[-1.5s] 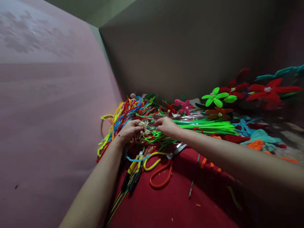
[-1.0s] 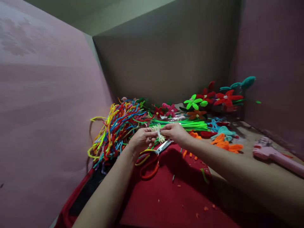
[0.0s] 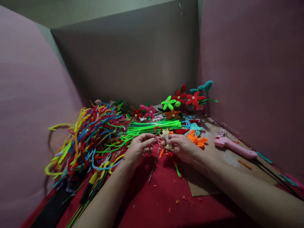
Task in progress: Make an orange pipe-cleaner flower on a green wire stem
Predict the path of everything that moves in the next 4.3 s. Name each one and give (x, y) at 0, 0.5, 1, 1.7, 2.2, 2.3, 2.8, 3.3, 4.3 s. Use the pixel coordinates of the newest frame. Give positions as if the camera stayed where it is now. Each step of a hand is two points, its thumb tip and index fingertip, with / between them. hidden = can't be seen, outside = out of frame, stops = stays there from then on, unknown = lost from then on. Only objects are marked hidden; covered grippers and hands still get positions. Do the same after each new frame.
large bundle of cream flower stamens: (167, 138) (170, 139) (171, 141) (169, 141) (167, 144) stops
left hand: (158, 140)/(156, 137) (157, 146)/(158, 145) (162, 143)/(161, 144) (168, 148)/(167, 144) (166, 144)/(167, 144) (165, 143)/(165, 144) (161, 141)/(161, 141) (161, 141)/(161, 141) (158, 137)/(157, 139)
right hand: (167, 144)/(164, 141) (169, 141)/(167, 138) (170, 143)/(169, 143) (169, 145)/(168, 141) (165, 149)/(162, 147) (165, 149)/(162, 148) (165, 147)/(164, 150) stops

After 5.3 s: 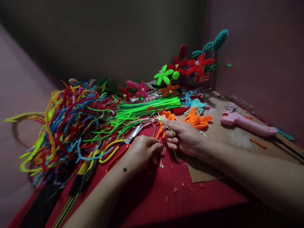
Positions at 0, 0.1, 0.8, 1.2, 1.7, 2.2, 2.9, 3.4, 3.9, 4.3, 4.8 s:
large bundle of cream flower stamens: (164, 122) (164, 122) (157, 128) (157, 128) (160, 124) (156, 128) (163, 120) (161, 123) (161, 123) (157, 128) (159, 127)
left hand: (165, 145)/(166, 154) (163, 143)/(164, 152) (150, 125)/(149, 129) (141, 120)/(140, 127) (161, 149)/(159, 155) (149, 124)/(147, 127) (157, 142)/(155, 147) (160, 141)/(158, 149) (157, 135)/(155, 144) (151, 124)/(151, 122) (130, 117)/(129, 121)
right hand: (164, 120)/(164, 127) (164, 121)/(164, 128) (160, 128)/(162, 135) (159, 129)/(163, 135) (161, 126)/(167, 132) (159, 129)/(162, 135) (165, 121)/(167, 126) (163, 124)/(168, 128) (162, 125)/(166, 130) (160, 130)/(164, 134) (161, 129)/(164, 133)

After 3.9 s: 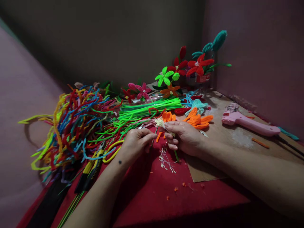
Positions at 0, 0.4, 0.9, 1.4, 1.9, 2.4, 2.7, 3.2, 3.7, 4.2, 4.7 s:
large bundle of cream flower stamens: (161, 124) (158, 128) (160, 127) (165, 122) (163, 124) (159, 128) (158, 130) (163, 123) (163, 124) (156, 130) (102, 126)
left hand: (158, 135)/(156, 144) (152, 125)/(152, 123) (132, 118)/(131, 121) (161, 143)/(162, 148) (158, 138)/(158, 145) (151, 127)/(151, 126) (152, 127)/(152, 127) (136, 123)/(135, 126) (162, 139)/(164, 142) (162, 131)/(162, 138) (104, 128)/(103, 132)
right hand: (163, 126)/(167, 130) (161, 130)/(165, 134) (161, 129)/(165, 133) (166, 124)/(169, 127) (165, 126)/(168, 129) (161, 128)/(160, 133) (160, 130)/(158, 137) (165, 125)/(166, 130) (166, 123)/(166, 129) (159, 137)/(155, 121) (161, 134)/(157, 129)

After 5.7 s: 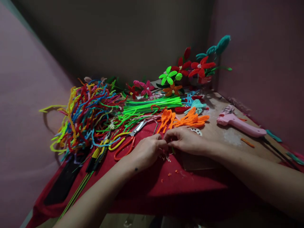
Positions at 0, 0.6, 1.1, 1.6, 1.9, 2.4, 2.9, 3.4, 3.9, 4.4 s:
small bunch of white flower stamens: (165, 154) (164, 149) (161, 147) (163, 148) (162, 148) (159, 147) (158, 144) (158, 144) (159, 141) (159, 141)
left hand: (164, 151)/(167, 154) (159, 146)/(160, 152) (158, 144)/(161, 143) (159, 146)/(163, 146) (156, 143)/(159, 141) (156, 136)/(155, 130) (158, 136)/(156, 127) (159, 136)/(156, 127) (160, 141)/(159, 132) (156, 132)/(158, 124)
right hand: (171, 144)/(166, 146) (179, 149)/(173, 151) (176, 152)/(171, 155) (175, 179)/(170, 181) (136, 226)/(133, 218) (163, 142)/(161, 141) (155, 139)/(154, 141) (155, 135)/(156, 139) (159, 129)/(158, 131) (156, 135)/(158, 138)

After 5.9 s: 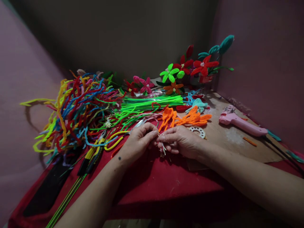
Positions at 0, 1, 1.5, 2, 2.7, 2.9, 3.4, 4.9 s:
small bunch of white flower stamens: (162, 144) (163, 147) (163, 146) (163, 145) (164, 152) (162, 148) (164, 139) (168, 138)
left hand: (161, 132)/(159, 135) (160, 138)/(158, 141) (159, 138)/(158, 141) (160, 137)/(160, 136) (162, 142)/(161, 145) (162, 138)/(160, 141) (156, 127)/(155, 127) (163, 135)/(164, 137)
right hand: (158, 139)/(158, 143) (158, 143)/(161, 147) (158, 143)/(162, 147) (159, 141)/(162, 146) (159, 149)/(162, 153) (160, 145)/(158, 149) (161, 133)/(164, 136) (165, 138)/(167, 142)

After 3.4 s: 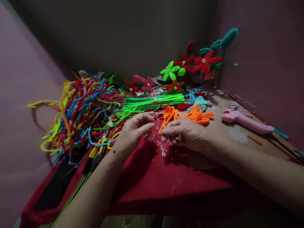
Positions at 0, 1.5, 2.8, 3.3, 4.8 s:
small bunch of white flower stamens: (165, 138) (169, 137) (174, 128) (174, 128) (168, 129)
left hand: (157, 126)/(156, 126) (164, 135)/(165, 136) (161, 143)/(158, 146) (159, 139)/(157, 142) (169, 132)/(164, 125)
right hand: (162, 132)/(165, 135) (166, 137)/(168, 141) (168, 124)/(170, 128) (168, 124)/(169, 128) (167, 124)/(169, 131)

